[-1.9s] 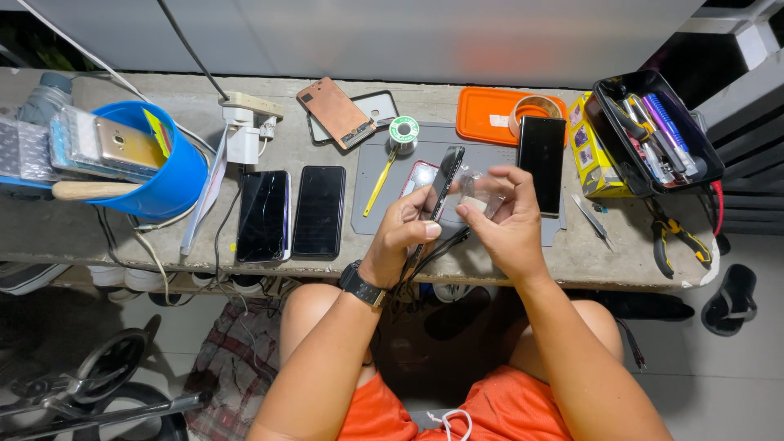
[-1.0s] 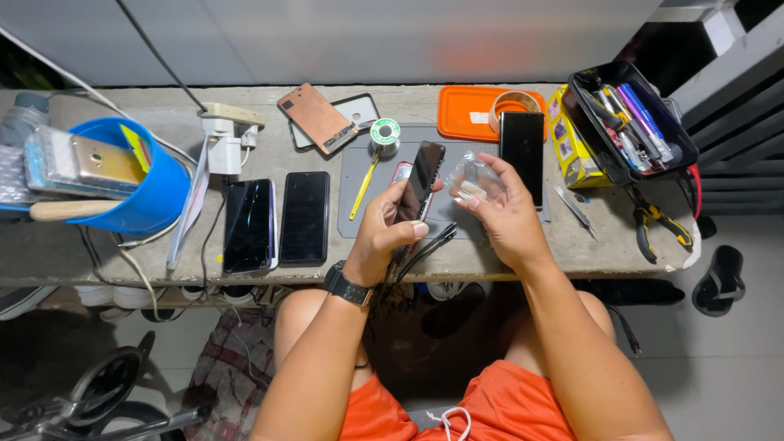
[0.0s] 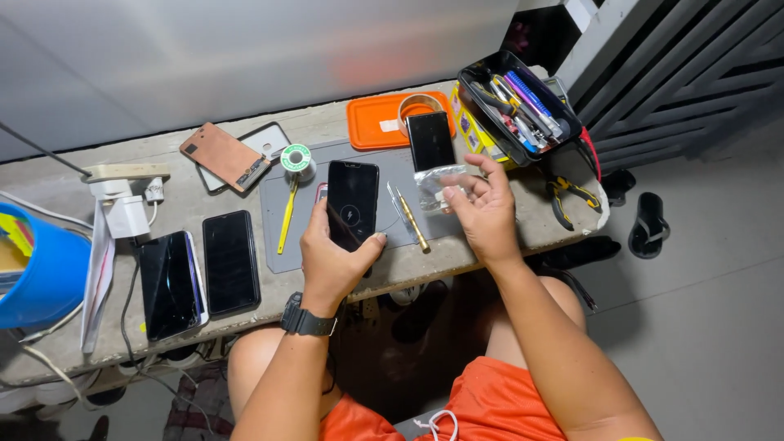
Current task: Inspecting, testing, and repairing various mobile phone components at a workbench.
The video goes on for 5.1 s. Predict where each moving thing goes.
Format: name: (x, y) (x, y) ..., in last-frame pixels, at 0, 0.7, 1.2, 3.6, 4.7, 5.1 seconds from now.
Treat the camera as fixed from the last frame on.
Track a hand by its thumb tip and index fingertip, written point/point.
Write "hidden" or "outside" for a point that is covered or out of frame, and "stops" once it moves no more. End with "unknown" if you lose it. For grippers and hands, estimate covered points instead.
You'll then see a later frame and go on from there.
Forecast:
black smartphone with back cover removed: (352, 208) (347, 202) (344, 199) (316, 189) (301, 201) (298, 203)
small clear plastic bag: (446, 187) (417, 185) (407, 205) (506, 72) stops
left hand: (378, 233)/(342, 191) (372, 227)/(335, 189) (373, 226)/(332, 186) (346, 219)/(310, 186) (333, 230)/(290, 196) (330, 231)/(286, 198)
right hand: (448, 190)/(468, 154) (440, 187)/(455, 154) (416, 202)/(427, 167) unknown

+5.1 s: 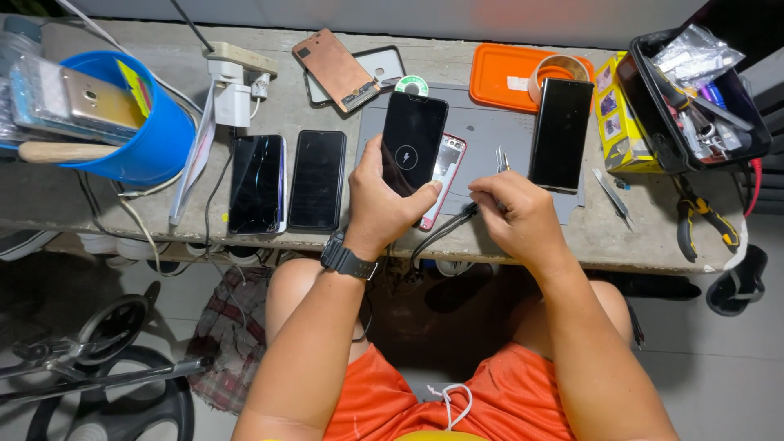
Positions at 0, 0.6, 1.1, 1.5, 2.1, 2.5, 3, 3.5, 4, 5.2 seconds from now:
black smartphone with back cover removed: (412, 146) (400, 151) (412, 147) (431, 148) (444, 150) (443, 156) (447, 160) (447, 154) (446, 151) (437, 153)
left hand: (435, 185)/(400, 136) (424, 188)/(388, 140) (436, 186)/(401, 138) (452, 185)/(419, 135) (464, 187)/(433, 135) (463, 190)/(435, 137) (466, 194)/(439, 142) (468, 190)/(440, 137) (465, 188)/(438, 134) (458, 188)/(425, 134)
right hand: (478, 190)/(467, 191) (451, 191)/(438, 194) (461, 196)/(449, 198) (482, 200)/(469, 200) (516, 193)/(507, 192) (630, 187)/(621, 180) (616, 189)/(610, 183) (628, 182)/(627, 181) (613, 174)/(609, 180) (573, 162)/(568, 160)

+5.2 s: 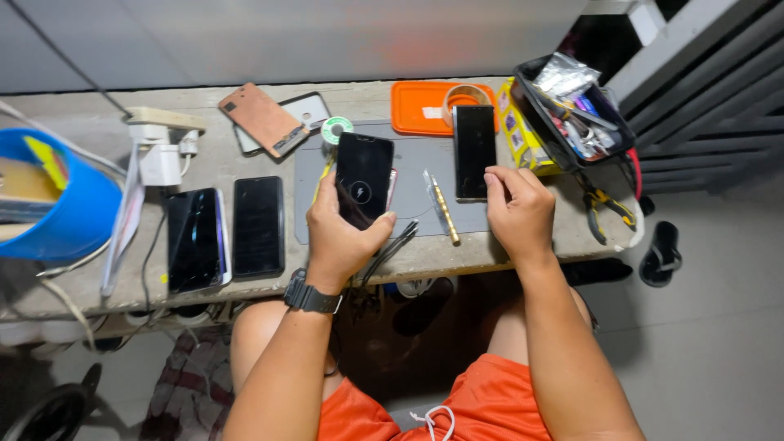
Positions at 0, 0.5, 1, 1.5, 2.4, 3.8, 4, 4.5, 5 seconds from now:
black smartphone with back cover removed: (364, 183) (350, 183) (342, 186) (340, 185) (363, 181) (357, 179) (362, 181) (369, 181) (368, 181)
silver tweezers: (524, 197) (524, 197) (524, 197) (524, 197) (524, 197) (524, 197) (524, 197) (529, 182) (501, 177)
left hand: (389, 212)/(350, 167) (377, 217)/(336, 174) (368, 220)/(327, 179) (367, 220)/(327, 180) (387, 217)/(349, 175) (383, 213)/(347, 169) (385, 213)/(347, 169) (391, 212)/(357, 171) (392, 212)/(358, 170)
right hand: (488, 174)/(484, 173) (409, 210)/(399, 209) (393, 210)/(383, 210) (388, 213)/(379, 212) (409, 219)/(398, 219) (461, 195)/(460, 186) (517, 184)/(514, 177) (534, 197)/(535, 178) (502, 189)/(497, 175)

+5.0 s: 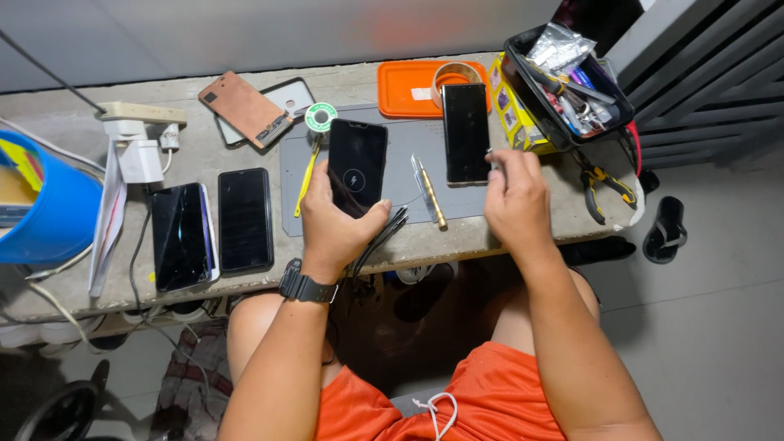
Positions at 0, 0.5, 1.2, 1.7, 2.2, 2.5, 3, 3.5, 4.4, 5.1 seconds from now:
black smartphone with back cover removed: (356, 169) (350, 168) (345, 167) (352, 168) (367, 169) (366, 167) (367, 174) (365, 171) (364, 171) (335, 166)
silver tweezers: (492, 159) (392, 186) (380, 173) (397, 169) (438, 172) (490, 159) (579, 76) (598, 68) (572, 67) hidden
gold-handled precision knife: (431, 196) (431, 196) (400, 172) (416, 171) (449, 174) (491, 160) (566, 89) (578, 86) (568, 85) (495, 148)
left hand: (382, 201)/(345, 158) (377, 201)/(337, 158) (373, 200)/(332, 157) (378, 201)/(339, 158) (392, 200)/(353, 153) (391, 202)/(355, 156) (392, 204)/(356, 160) (387, 200)/(353, 160) (390, 201)/(356, 159) (352, 190)/(347, 164)
right hand: (497, 172)/(491, 158) (413, 191)/(423, 171) (425, 181)/(419, 166) (435, 173)/(424, 159) (461, 175)/(450, 158) (498, 163)/(487, 143) (556, 98)/(548, 86) (558, 103)/(549, 84) (549, 94)/(545, 77) (563, 66)/(566, 58)

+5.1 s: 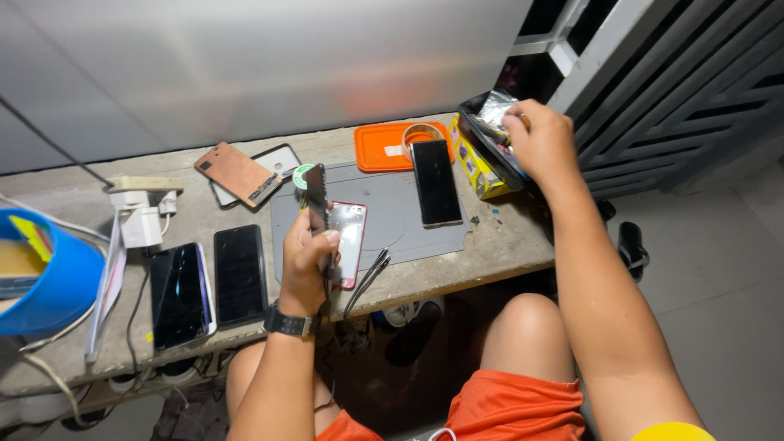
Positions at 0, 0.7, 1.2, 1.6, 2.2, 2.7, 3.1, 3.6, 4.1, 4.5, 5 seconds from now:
black smartphone with back cover removed: (318, 214) (307, 231) (302, 231) (297, 230) (306, 231) (338, 220) (336, 221) (339, 220) (334, 220) (315, 213) (300, 209)
gold-handled precision knife: (453, 193) (395, 260) (398, 268) (448, 234) hidden hidden hidden (503, 136) (489, 136) hidden hidden
left hand: (334, 233)/(329, 211) (289, 255)/(335, 214) (273, 256)/(335, 211) (272, 257)/(330, 208) (304, 253)/(338, 208) (365, 244)/(331, 214) (364, 242)/(326, 209) (369, 245)/(333, 213) (365, 244)/(328, 214) (343, 236)/(305, 209) (332, 234)/(290, 211)
right hand: (504, 119)/(506, 113) (376, 215)/(358, 215) (374, 225)/(358, 225) (447, 174)/(431, 168) (556, 143)/(554, 135) (505, 145)/(505, 143) (528, 152)/(515, 114) (514, 149)/(515, 138) (501, 131)/(492, 128) (501, 153)/(482, 140) (365, 242)/(349, 241)

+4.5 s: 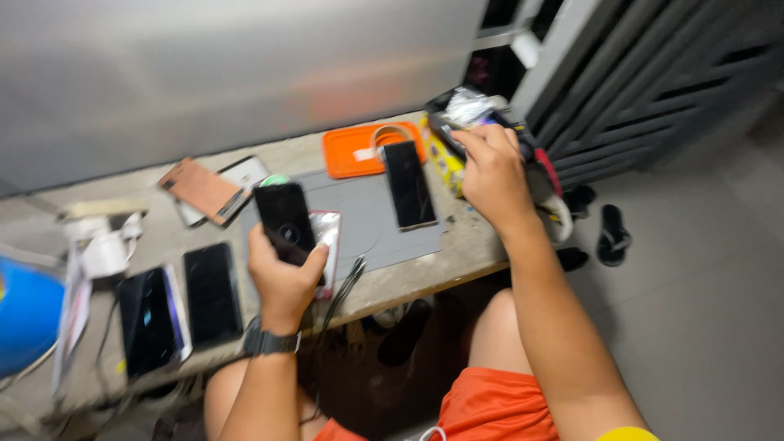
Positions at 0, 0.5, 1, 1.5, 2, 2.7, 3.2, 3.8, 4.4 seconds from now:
black smartphone with back cover removed: (287, 225) (270, 223) (260, 238) (300, 227) (344, 206) (345, 202) (348, 201) (343, 202) (331, 219)
left hand: (318, 246)/(276, 222) (305, 246)/(259, 226) (296, 260)/(246, 238) (324, 254)/(263, 224) (349, 247)/(294, 205) (347, 229)/(311, 205) (348, 226)/(312, 202) (362, 247)/(295, 202) (363, 251)/(274, 203)
right hand: (471, 151)/(451, 139) (340, 251)/(323, 252) (342, 241)/(319, 244) (344, 238)/(323, 231) (368, 219)/(354, 217) (367, 216)/(355, 212) (368, 218)/(356, 214) (376, 218)/(363, 217) (377, 227)/(361, 222)

